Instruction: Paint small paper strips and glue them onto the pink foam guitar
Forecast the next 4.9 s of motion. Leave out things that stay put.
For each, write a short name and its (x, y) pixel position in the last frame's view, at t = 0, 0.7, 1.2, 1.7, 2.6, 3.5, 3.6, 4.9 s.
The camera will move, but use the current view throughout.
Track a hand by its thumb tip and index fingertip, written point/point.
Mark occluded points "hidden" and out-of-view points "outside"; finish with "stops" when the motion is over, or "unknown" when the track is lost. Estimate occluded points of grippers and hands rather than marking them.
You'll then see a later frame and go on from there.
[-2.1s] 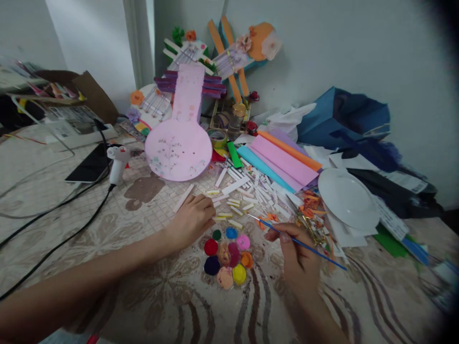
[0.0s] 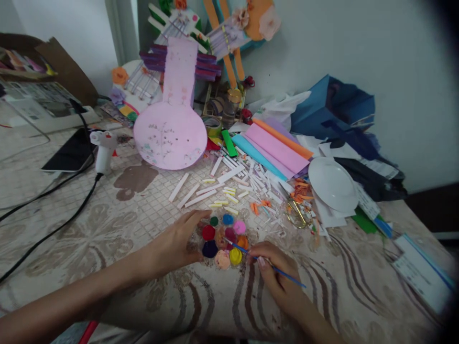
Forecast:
blue paintbrush: (264, 262) (258, 272) (260, 272) (260, 271) (261, 277) (260, 228) (257, 227) (248, 240)
small crumpled orange paper scrap: (254, 207) (254, 207) (269, 202) (250, 198) (212, 191) (212, 197) stops
left hand: (198, 250)/(212, 216) (252, 204)/(256, 205) (266, 202)/(266, 205) (274, 197)/(279, 200) (214, 197)/(215, 194) (215, 204)/(217, 200) (215, 204)/(216, 200) (214, 205)/(210, 201)
right hand: (261, 261)/(250, 261) (258, 273)/(244, 265) (260, 272)/(245, 265) (260, 272)/(246, 266) (260, 276)/(245, 270) (262, 229)/(249, 222) (259, 228)/(245, 221) (247, 245)/(234, 232)

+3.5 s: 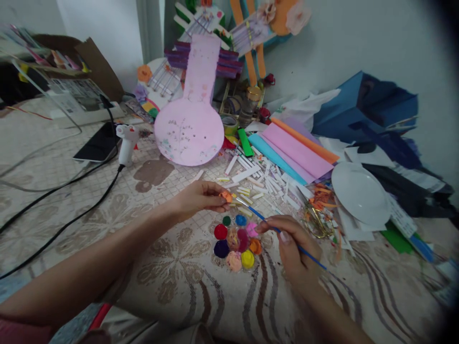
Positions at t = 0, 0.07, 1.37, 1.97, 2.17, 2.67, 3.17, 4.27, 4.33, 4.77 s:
blue paintbrush: (280, 233) (276, 231) (264, 244) (270, 245) (276, 243) (276, 249) (268, 243) (267, 249) (275, 249) (273, 240)
small crumpled orange paper scrap: (227, 196) (226, 197) (227, 194) (216, 183) (219, 188) (225, 198) stops
left hand: (230, 203)/(231, 199) (231, 203)/(231, 199) (230, 204)/(225, 200) (219, 185)/(212, 184) (223, 191)/(218, 189) (231, 206)/(226, 203) (231, 210)/(230, 204) (227, 203)/(223, 199) stops
right hand: (282, 234)/(267, 225) (278, 233)/(263, 223) (262, 249)/(250, 234) (272, 252)/(262, 235) (275, 246)/(264, 233) (277, 255)/(264, 243) (267, 245)/(254, 235) (266, 254)/(254, 238) (271, 251)/(260, 237) (274, 244)/(261, 234)

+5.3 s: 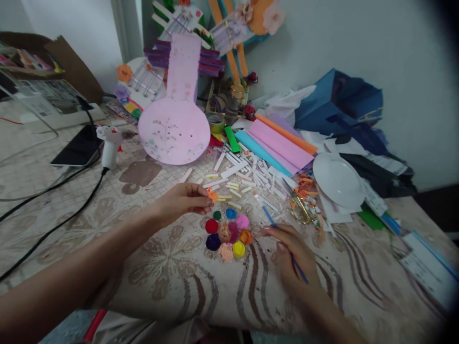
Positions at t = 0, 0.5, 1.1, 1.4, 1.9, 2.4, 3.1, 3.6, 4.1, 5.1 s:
blue paintbrush: (282, 239) (273, 239) (316, 262) (381, 289) (434, 261) outside (388, 266) (384, 270) stops
cluster of colorful paint pots: (228, 234) (227, 234) (262, 245) (312, 263) (369, 247) (381, 236) (371, 233) stops
small crumpled orange paper scrap: (212, 195) (207, 218) (249, 236) (315, 258) (385, 249) (401, 237) (310, 187) (296, 195) (294, 196) hidden
bunch of orange paper scraps: (306, 186) (306, 186) (306, 186) (306, 186) (306, 186) (306, 186) (306, 186) (300, 187) (308, 182) (323, 229)
left hand: (214, 203)/(209, 202) (210, 226)/(208, 224) (252, 245)/(252, 236) (320, 270)/(314, 266) (385, 256)/(378, 250) (397, 241)/(393, 237) (314, 194)/(303, 193) (301, 202)/(292, 200) (298, 203)/(290, 201) (299, 214)/(293, 214)
right hand: (279, 246)/(266, 233) (255, 249)/(253, 244) (290, 266)/(287, 261) (342, 287)/(338, 281) (394, 263)/(390, 258) (418, 258)/(408, 247) (370, 255)/(363, 240) (304, 191)/(299, 176) (312, 183)/(307, 176) (334, 234)/(321, 224)

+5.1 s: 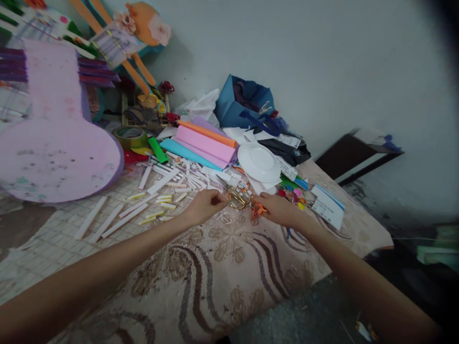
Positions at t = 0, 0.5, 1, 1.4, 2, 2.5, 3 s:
bunch of orange paper scraps: (257, 209) (327, 267) hidden hidden hidden hidden hidden
left hand: (227, 206)/(225, 208) (211, 228)/(209, 232) (181, 246)/(172, 253) (157, 282)/(171, 259) (120, 278)/(125, 280) (99, 255)/(113, 249) (141, 249)/(153, 240)
right hand: (263, 211)/(252, 206) (329, 277)/(326, 280) (367, 299)/(373, 311) (262, 227)/(260, 219) (218, 222)/(219, 225) (168, 226)/(162, 226) (194, 218)/(189, 219)

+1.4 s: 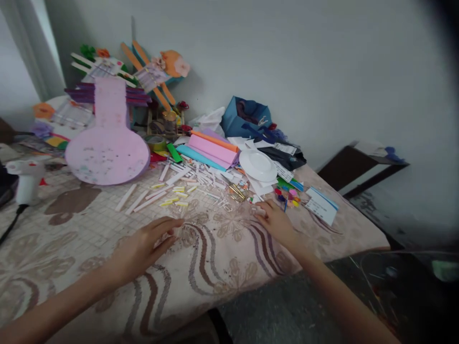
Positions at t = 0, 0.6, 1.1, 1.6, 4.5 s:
left hand: (175, 239)/(184, 226) (149, 233)/(152, 237) (135, 218)/(143, 217) (163, 219)/(171, 214) (99, 220)/(112, 213)
right hand: (258, 214)/(256, 209) (221, 207)/(221, 211) (182, 207)/(177, 207) (202, 202)/(198, 202) unknown

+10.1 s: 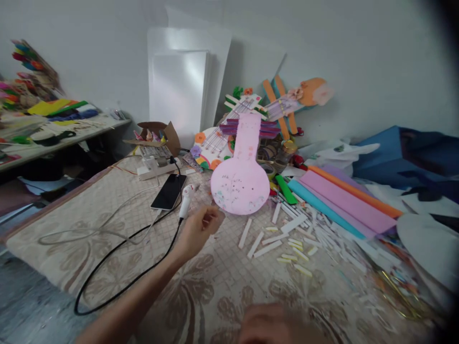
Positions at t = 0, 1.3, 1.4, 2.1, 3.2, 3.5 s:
pink foam guitar: (242, 174) (250, 169) (261, 158) (300, 157) (288, 156) (293, 156)
left hand: (218, 220)/(220, 216) (222, 197)/(213, 187) (230, 210)/(220, 196) (250, 256)/(260, 228) (301, 219)/(293, 212) (294, 256)/(289, 261)
right hand: (254, 338)/(245, 337) (274, 174)/(268, 172) (285, 168)/(279, 167) (321, 171)/(319, 171) (309, 172)/(307, 173) (314, 174)/(311, 174)

